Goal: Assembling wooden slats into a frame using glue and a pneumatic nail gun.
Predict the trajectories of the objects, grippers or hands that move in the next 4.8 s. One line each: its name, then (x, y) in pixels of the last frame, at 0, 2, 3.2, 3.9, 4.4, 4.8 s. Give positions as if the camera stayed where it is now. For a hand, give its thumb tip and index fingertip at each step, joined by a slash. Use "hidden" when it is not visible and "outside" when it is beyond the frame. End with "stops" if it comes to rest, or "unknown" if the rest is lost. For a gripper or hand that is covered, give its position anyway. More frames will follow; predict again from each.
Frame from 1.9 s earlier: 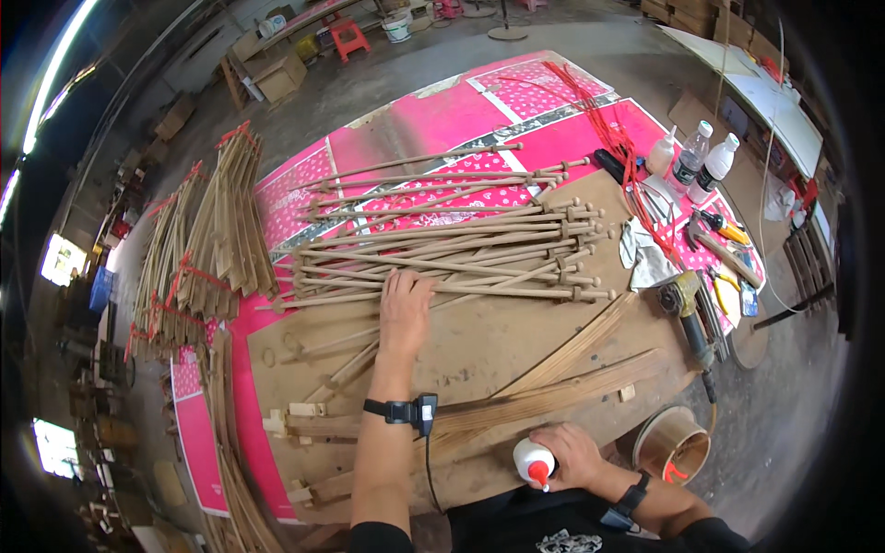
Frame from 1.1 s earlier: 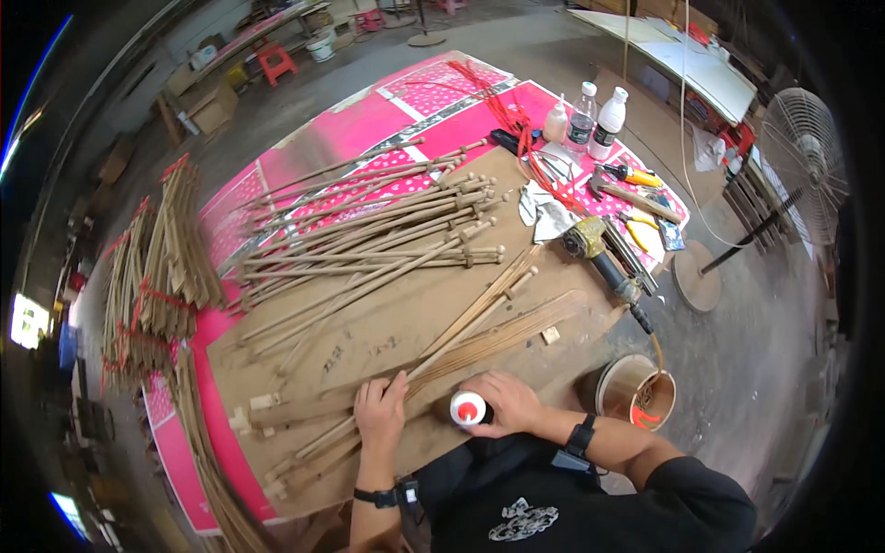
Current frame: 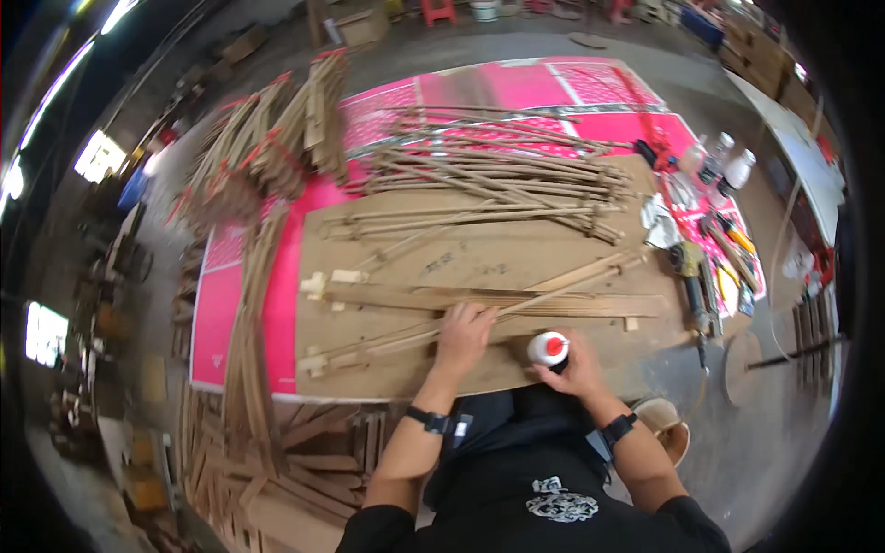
white glue bottle with red nozzle: (550, 350) (561, 351) (654, 306) (648, 291) stops
left hand: (492, 324)/(495, 309) (465, 324)/(466, 313) stops
right hand: (535, 371)/(547, 338) (547, 376)/(565, 340) (654, 319)/(670, 296) (649, 302)/(665, 280) (646, 297)/(661, 276) (645, 296)/(660, 274)

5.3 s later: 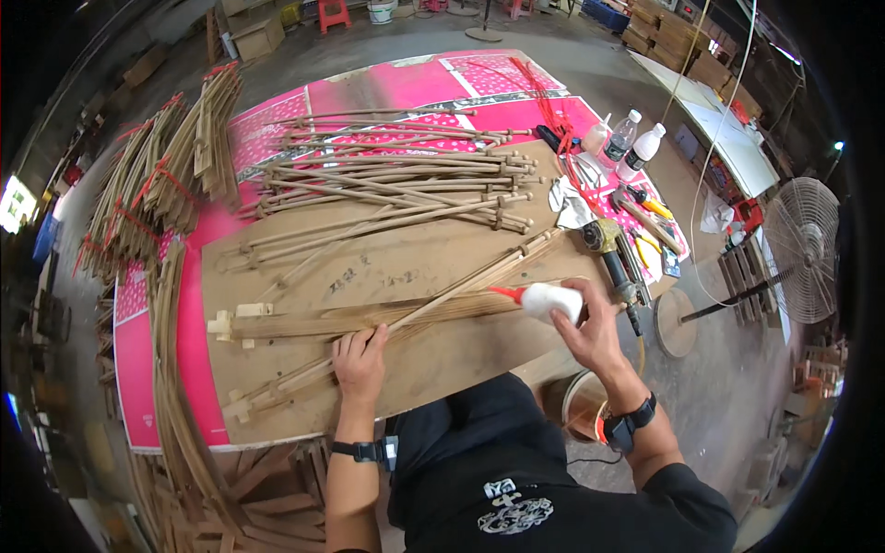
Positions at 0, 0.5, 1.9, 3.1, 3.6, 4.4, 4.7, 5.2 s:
white glue bottle with red nozzle: (548, 301) (487, 317) (297, 403) (339, 397) (496, 352) (474, 348) stops
paired wooden dowel assembly: (397, 325) (394, 327) (374, 324) (382, 324) (389, 330) (403, 322) stops
left hand: (384, 340)/(385, 328) (386, 337)/(388, 327) (399, 340)/(390, 303) (409, 336)/(396, 308) (393, 336)/(394, 327) stops
right hand: (554, 314)/(565, 285) (499, 327)/(506, 296) (341, 398)/(329, 366) (379, 389)/(376, 360) (504, 362)/(499, 332) (466, 370)/(483, 329) (540, 344)/(549, 301) (601, 273)/(619, 243)

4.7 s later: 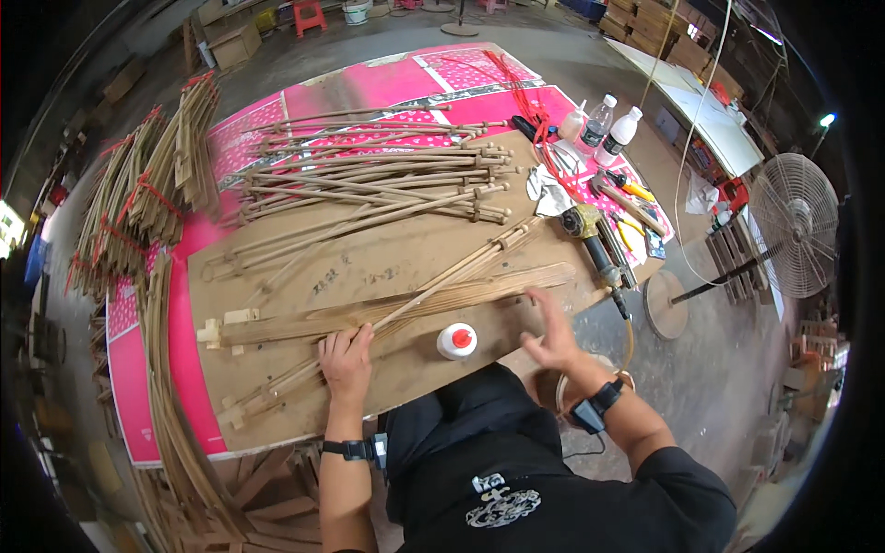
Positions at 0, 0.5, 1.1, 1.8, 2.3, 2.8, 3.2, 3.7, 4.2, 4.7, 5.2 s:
yellow pneumatic nail gun: (595, 241) (594, 237) (580, 224) (473, 276) (472, 272) (467, 268) (460, 277) (439, 286) (459, 269) (593, 227) (595, 237)
left hand: (371, 338)/(370, 327) (376, 337)/(375, 327) (381, 338)/(378, 327) (383, 336)/(381, 325) (384, 337)/(382, 326) (385, 336)/(382, 325) (386, 336)/(384, 325) (385, 336)/(383, 326) (385, 334)/(382, 323) (370, 315)/(362, 303) (345, 247)/(343, 232)
right hand: (528, 334)/(534, 290) (587, 260)/(603, 230) (567, 243)/(573, 233) (483, 299)/(474, 281) (482, 296)/(469, 278) (482, 292)/(477, 276) (477, 303)/(463, 281) (458, 307)/(449, 292) (472, 292)/(479, 282) (602, 249)/(604, 217) (538, 323)/(536, 294)

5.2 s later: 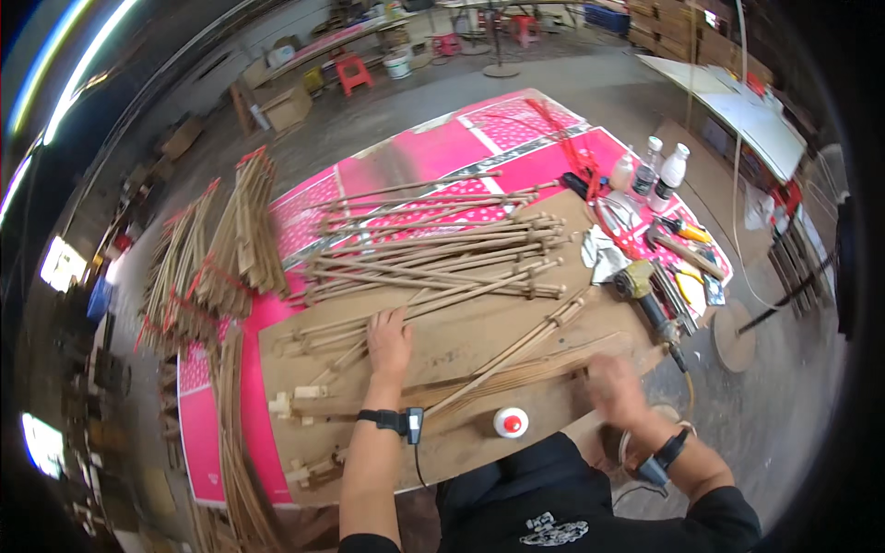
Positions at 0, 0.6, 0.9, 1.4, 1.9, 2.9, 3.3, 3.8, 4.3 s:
white glue bottle with red nozzle: (510, 422) (509, 423) (509, 420) (511, 418) (517, 416) (515, 417) (515, 419) (586, 420) (644, 400)
paired wooden dowel assembly: (425, 307) (447, 355) (452, 389) (442, 387) (446, 388) (443, 390) (442, 389) (462, 383) (460, 383)
left hand: (407, 325)/(404, 311) (416, 367)/(412, 360) (435, 393)/(433, 385) (448, 389)/(447, 381) (458, 385)/(457, 377) (453, 387)/(451, 379) (449, 388)/(450, 379) (434, 391)/(438, 380) (430, 390)/(434, 380)
right hand: (596, 390)/(593, 363) (501, 439)/(507, 403) (501, 436)/(509, 402) (507, 431)/(514, 398) (516, 425)/(523, 397) (516, 427)/(523, 397) (514, 430)/(519, 398) (574, 446)/(589, 410) (636, 418)/(658, 386)

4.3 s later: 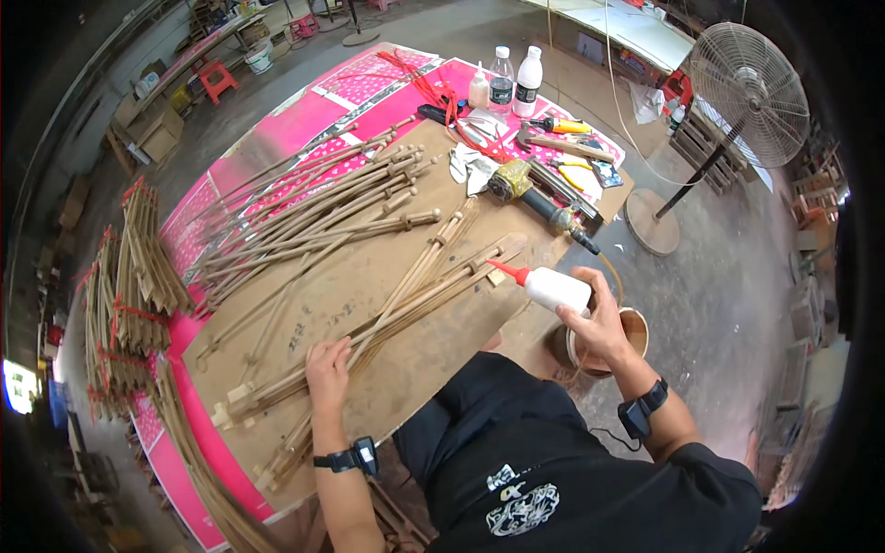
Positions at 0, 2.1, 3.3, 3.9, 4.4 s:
white glue bottle with red nozzle: (555, 289) (521, 268) (431, 320) (430, 326) (308, 383)
paired wooden dowel assembly: (366, 335) (362, 334) (352, 337) (354, 334) (340, 330)
left hand: (345, 352)/(345, 341) (347, 349)/(346, 338) (353, 341)/(351, 333) (355, 339)/(354, 330) (361, 336)/(352, 318)
right hand: (558, 312)/(570, 275) (526, 279)/(536, 249) (439, 332)/(441, 297) (438, 335)/(440, 299) (324, 394)/(310, 358)

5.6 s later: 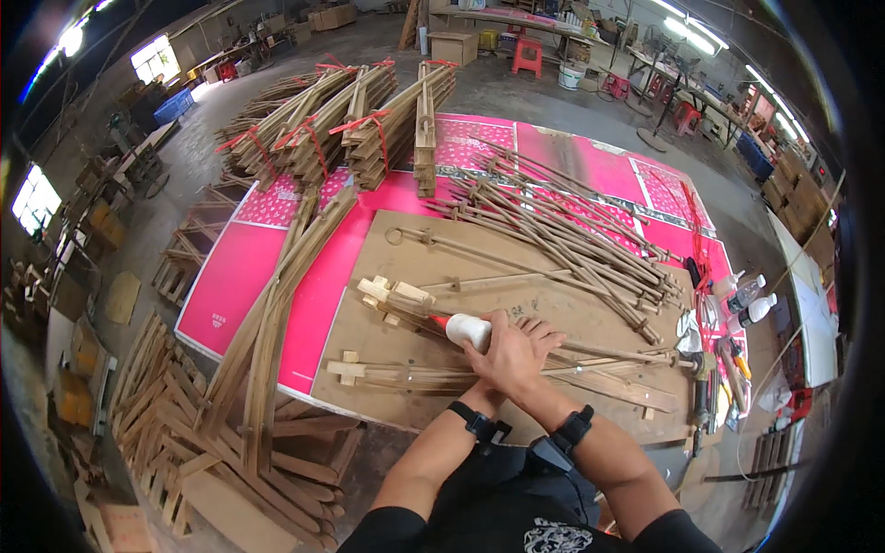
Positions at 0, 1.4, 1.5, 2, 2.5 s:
white glue bottle with red nozzle: (467, 330) (580, 441) (579, 437) (566, 427) (567, 428)
paired wooden dowel assembly: (542, 337) (539, 358) stops
left hand: (551, 351)/(561, 334) (522, 359)/(530, 354) stops
right hand: (469, 344)/(492, 318) (558, 450)/(573, 426) (556, 444)/(573, 423) (548, 432)/(569, 410) (567, 449)/(591, 415)

